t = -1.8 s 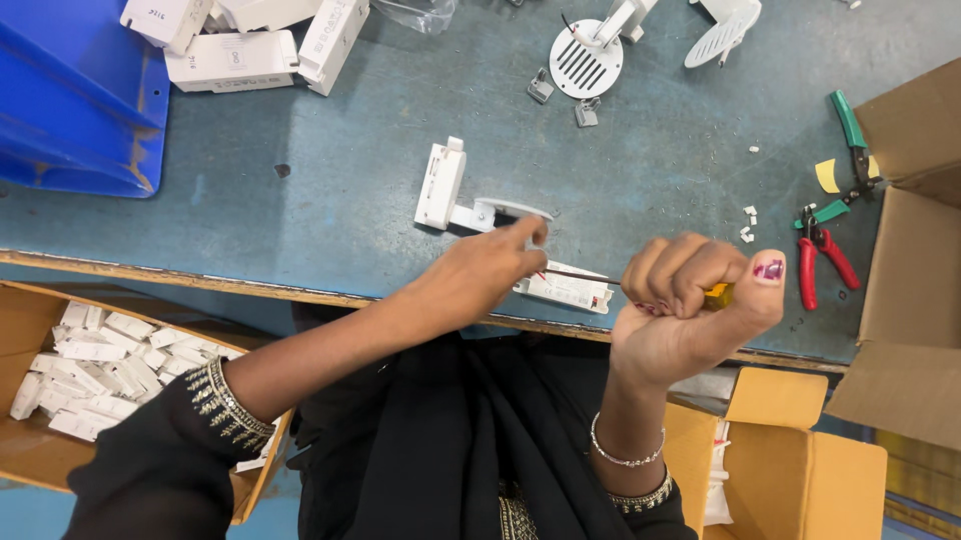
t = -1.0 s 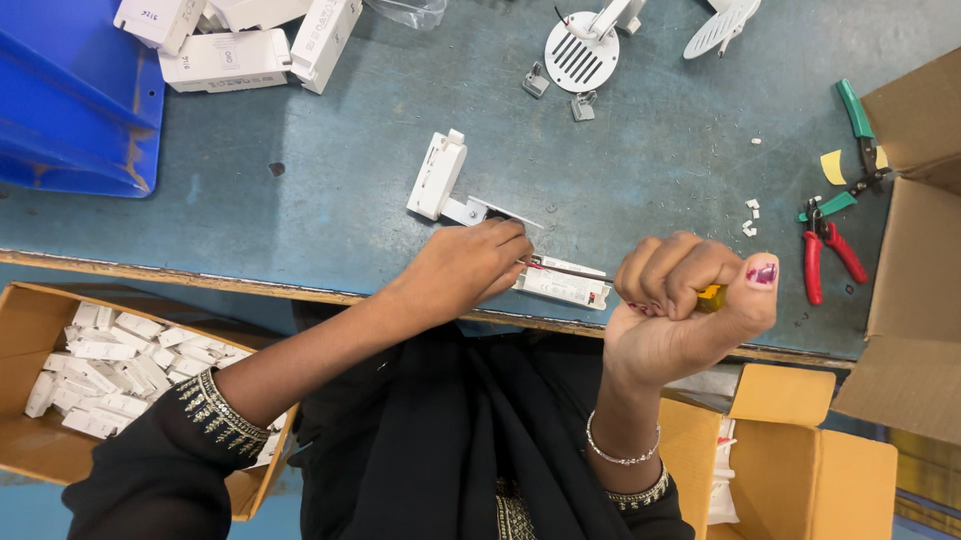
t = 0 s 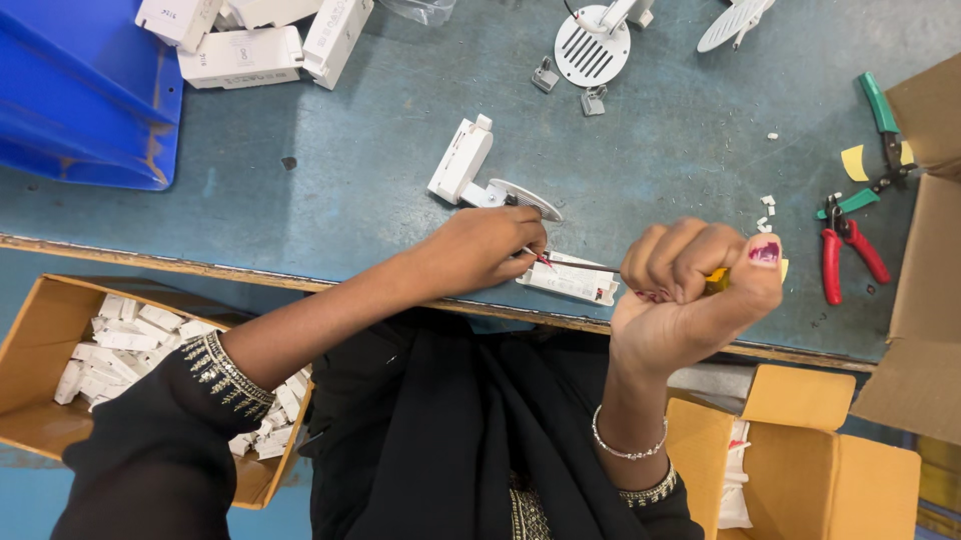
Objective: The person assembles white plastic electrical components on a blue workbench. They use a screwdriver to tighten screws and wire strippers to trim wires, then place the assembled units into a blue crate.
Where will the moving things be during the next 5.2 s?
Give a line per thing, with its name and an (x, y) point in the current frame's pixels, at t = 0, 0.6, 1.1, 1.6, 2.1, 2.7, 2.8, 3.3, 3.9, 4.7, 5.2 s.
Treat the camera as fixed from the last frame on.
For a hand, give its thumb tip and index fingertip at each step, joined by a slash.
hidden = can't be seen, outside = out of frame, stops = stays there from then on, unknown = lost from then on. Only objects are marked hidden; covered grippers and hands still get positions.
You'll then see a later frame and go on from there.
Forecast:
yellow-handled screwdriver: (668, 274) (668, 275) (663, 287) (781, 348) (638, 331) (594, 325) (579, 313) (589, 321) (713, 345) (736, 375) (713, 345)
white rectangular LED driver: (571, 278) (571, 278) (571, 278) (571, 278) (580, 269) (586, 285) (590, 283) (585, 276) (593, 274) stops
white track light fixture with round vented plate: (480, 180) (476, 181) (475, 181) (469, 184) (452, 178) (458, 213) (458, 214) (464, 213) (727, 72) (718, 70) (718, 70)
white track light fixture with round vented plate: (605, 27) (605, 27) (605, 27) (605, 27) (605, 27) (605, 27) (605, 27) (605, 27) (605, 27) outside (602, 102)
left hand: (532, 262)/(534, 249) (523, 266)/(530, 253) (526, 268)/(529, 259) (531, 260)/(533, 248) (514, 243)/(519, 232) (532, 268)/(531, 254) (536, 267)/(532, 257) (540, 268)/(544, 252) (724, 162)/(728, 161) outside outside
right hand: (775, 254)/(686, 301) (774, 257)/(687, 302) (782, 280)/(696, 302) (797, 295)/(773, 321) (563, 292)/(603, 258) (559, 291)/(569, 263) (542, 281)/(550, 257) (561, 271)/(556, 274) (714, 284)/(717, 259) (742, 317)/(736, 305) (690, 297)/(680, 283)

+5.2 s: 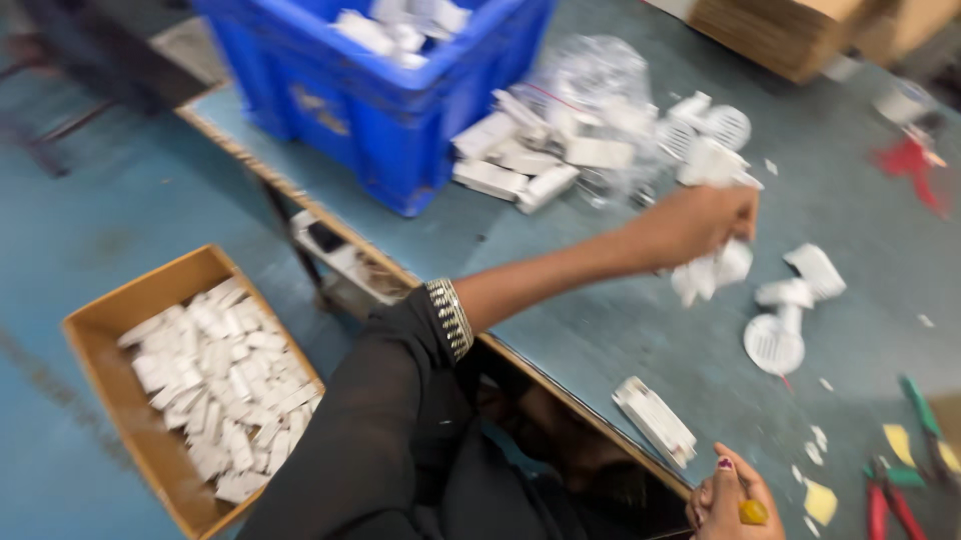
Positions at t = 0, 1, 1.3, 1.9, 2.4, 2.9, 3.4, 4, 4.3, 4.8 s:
yellow-handled screwdriver: (736, 519) (679, 424) (662, 413) (633, 417) (616, 413) (625, 427) (639, 437) (641, 416) (706, 465) (642, 413)
white track light fixture with round vented plate: (710, 270) (600, 339) (590, 328) (629, 333) (634, 334) (632, 348) (629, 347) (633, 346) (609, 337) (633, 344)
left hand: (742, 230)/(738, 226) (647, 381)/(685, 343) (613, 393)/(641, 345) (569, 339)/(604, 316) (594, 372)/(621, 355) (605, 365)/(616, 360) (605, 367)/(617, 361) (610, 366)/(617, 362) (586, 332)/(595, 334) (604, 360)/(615, 361)
right hand: (723, 464)/(716, 451) (662, 380)/(662, 377) (649, 375)/(650, 371) (619, 380)/(620, 374) (610, 377)/(612, 377) (626, 383)/(616, 392) (620, 388)/(620, 374) (633, 383)/(636, 379) (697, 414)/(699, 408) (622, 378)/(630, 363)

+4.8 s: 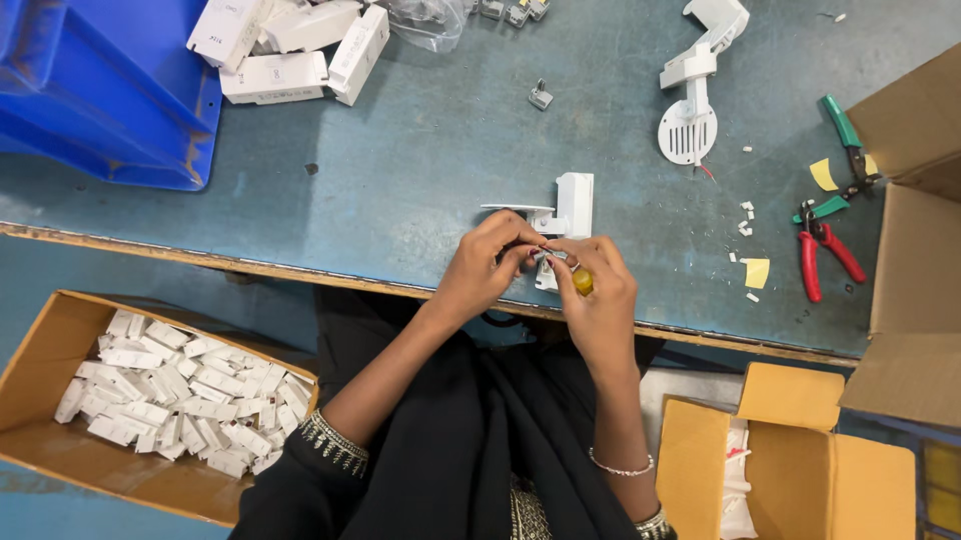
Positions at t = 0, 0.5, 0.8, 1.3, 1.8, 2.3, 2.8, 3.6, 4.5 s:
yellow-handled screwdriver: (586, 293) (617, 280) (624, 273) (625, 271) (615, 275) (604, 281) (606, 281) (703, 291) (679, 286)
white track light fixture with round vented plate: (553, 214) (556, 217) (551, 216) (552, 211) (567, 210) (566, 210) (569, 230) stops
left hand: (529, 248)/(540, 244) (536, 252)/(544, 242) (535, 253)/(544, 247) (543, 263)/(540, 251) (540, 271)/(551, 246) (541, 268)/(546, 247) (547, 275)/(549, 257) (527, 277)/(538, 266) (532, 278)/(538, 270)
right hand: (552, 263)/(554, 243) (564, 265)/(556, 247) (571, 264)/(551, 252) (568, 264)/(551, 248) (571, 260)/(564, 248) (569, 268)/(566, 254) (564, 269)/(565, 260) (857, 305)/(756, 306) (769, 269)/(711, 310)

